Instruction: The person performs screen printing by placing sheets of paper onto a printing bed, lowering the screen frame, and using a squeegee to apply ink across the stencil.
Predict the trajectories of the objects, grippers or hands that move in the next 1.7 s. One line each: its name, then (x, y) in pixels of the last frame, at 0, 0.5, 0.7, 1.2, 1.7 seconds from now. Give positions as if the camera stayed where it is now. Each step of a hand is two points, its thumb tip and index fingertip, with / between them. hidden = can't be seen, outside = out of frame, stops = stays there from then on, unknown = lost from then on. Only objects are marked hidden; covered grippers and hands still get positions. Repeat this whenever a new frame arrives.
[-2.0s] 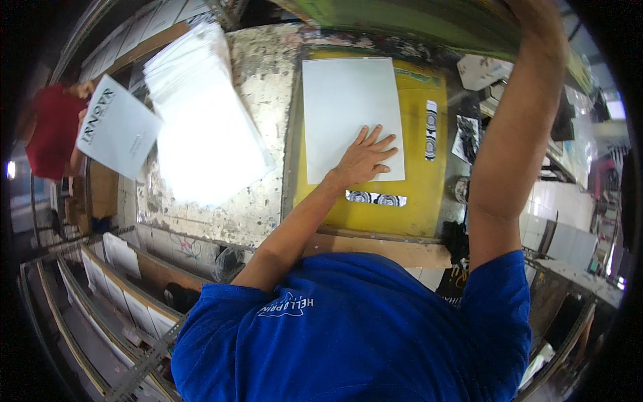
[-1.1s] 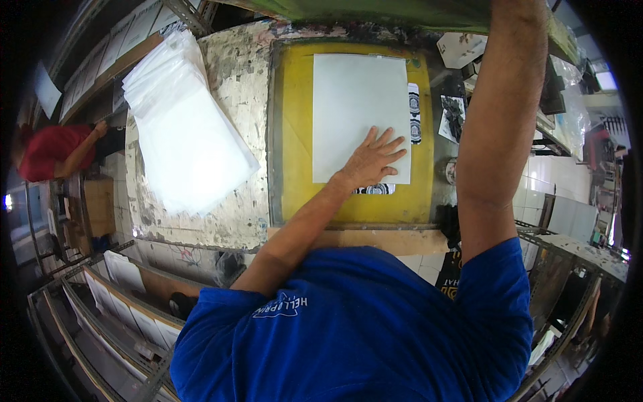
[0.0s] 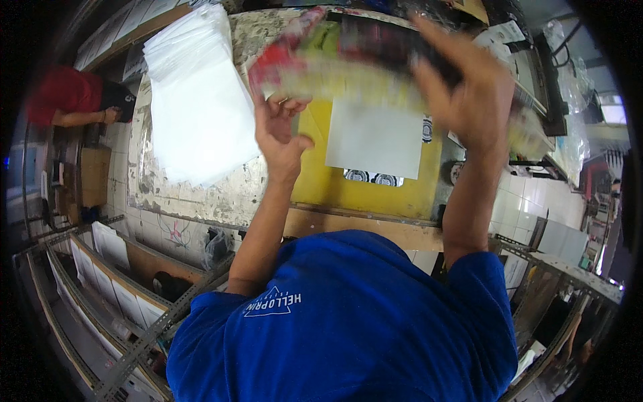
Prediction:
ink-stained screen printing frame: (387, 70) (377, 97) (375, 96) (370, 103) (370, 105)
red and black squeegee: (397, 48) (379, 163) (382, 135) (384, 46) (391, 25)
left hand: (326, 137)/(264, 81) (312, 187)/(294, 157) (310, 188)/(295, 160) (316, 194)/(294, 165) (314, 195)/(295, 166)
right hand: (427, 71)/(418, 24) (373, 171)/(364, 137) (376, 143)/(370, 109) (383, 51)/(373, 24) (389, 28)/(386, 9)

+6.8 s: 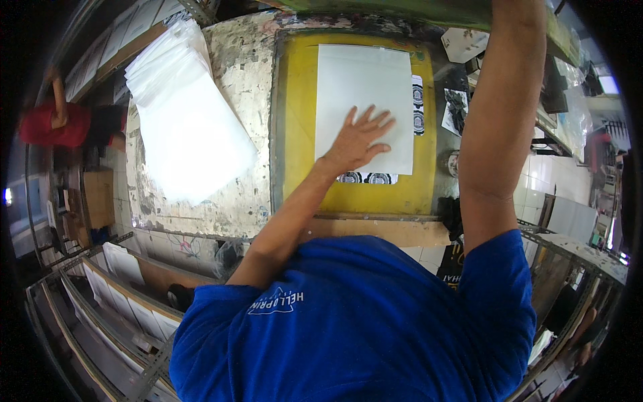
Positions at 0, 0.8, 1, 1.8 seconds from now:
ink-stained screen printing frame: (422, 10) (360, 97) (359, 94) (353, 97)
red and black squeegee: hidden (366, 165) (369, 138) (360, 18)
left hand: (387, 149)/(390, 117) (307, 193)/(286, 165) (306, 195)/(286, 167) (310, 201)/(285, 172)
right hand: outside (360, 168)/(345, 141) (365, 147)/(351, 115) (357, 24)/(343, 6)

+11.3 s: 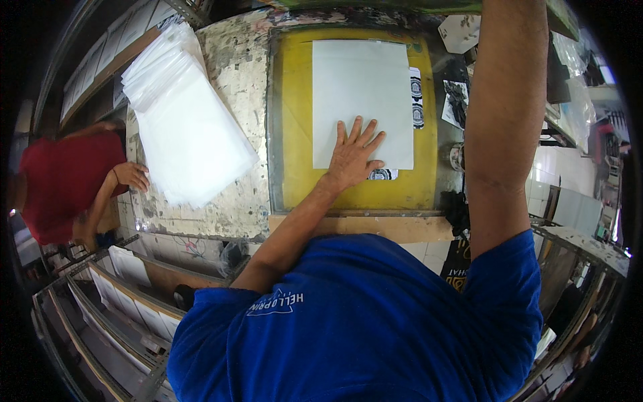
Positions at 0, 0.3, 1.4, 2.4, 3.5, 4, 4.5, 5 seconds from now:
ink-stained screen printing frame: hidden hidden (354, 98) (352, 90) outside outside outside outside
red and black squeegee: hidden hidden (365, 73) (376, 109) outside outside stops
white sheet: (362, 105) (354, 107) hidden hidden (365, 100) (238, 113) (176, 156) (114, 154)
left hand: (381, 165)/(383, 133) (347, 128)/(304, 85) (310, 193)/(285, 169) (309, 193)/(276, 166) (315, 39)/(311, 38) (164, 123)/(162, 123) (150, 176)/(142, 182) (270, 145)/(261, 138)

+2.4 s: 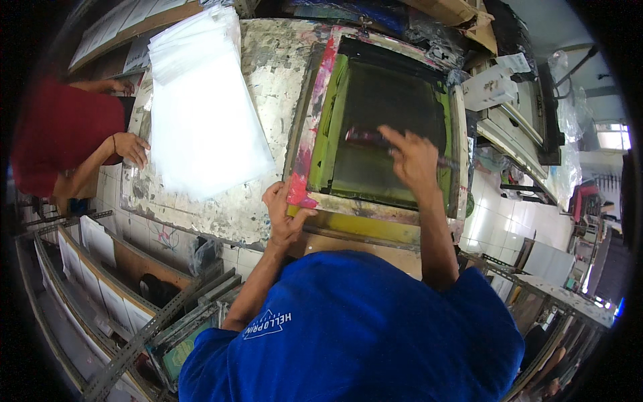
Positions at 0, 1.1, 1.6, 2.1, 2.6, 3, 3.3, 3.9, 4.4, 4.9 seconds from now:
ink-stained screen printing frame: (382, 126) (447, 28) (429, 19) (418, 19) (413, 24) (434, 33) (469, 53) (471, 59) (433, 67) (383, 128)
red and black squeegee: (400, 148) (489, 19) outside outside outside (507, 21) hidden hidden hidden (383, 193)
white sheet: hidden (384, 136) (265, 117) (189, 141) (125, 118) (125, 118) (125, 118) (125, 118) hidden hidden
white sheet: hidden hidden hidden hidden (252, 126) (330, 127) (376, 129) (380, 138) (394, 140) hidden
left hand: (318, 212)/(292, 179) (354, 66)/(349, 64) (185, 103)/(183, 102) (154, 154)/(144, 159) (290, 157)/(280, 147) (349, 157)/(343, 124) (386, 165)/(393, 130) (391, 176)/(399, 142) (387, 152)/(354, 95) (322, 210)/(297, 174)
right hand: (393, 149)/(382, 126) (488, 42)/outside (494, 19)/outside (492, 20)/outside (490, 15)/outside (473, 9)/outside (477, 8)/outside (477, 7)/outside (468, 49)/(468, 23) (374, 192)/(369, 165)

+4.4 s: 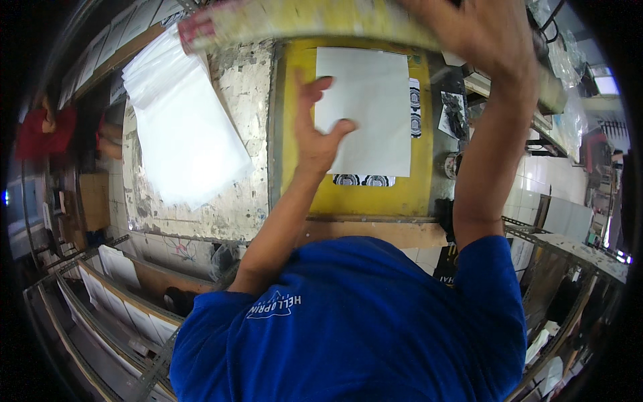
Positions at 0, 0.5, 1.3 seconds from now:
ink-stained screen printing frame: (362, 20) (357, 101) (351, 103)
red and black squeegee: hidden (370, 168) (365, 41)
left hand: (358, 124)/(311, 74) (314, 196)/(281, 164) (313, 202)/(283, 173)
right hand: outside (362, 169)/(349, 142) (361, 49)/(349, 23)

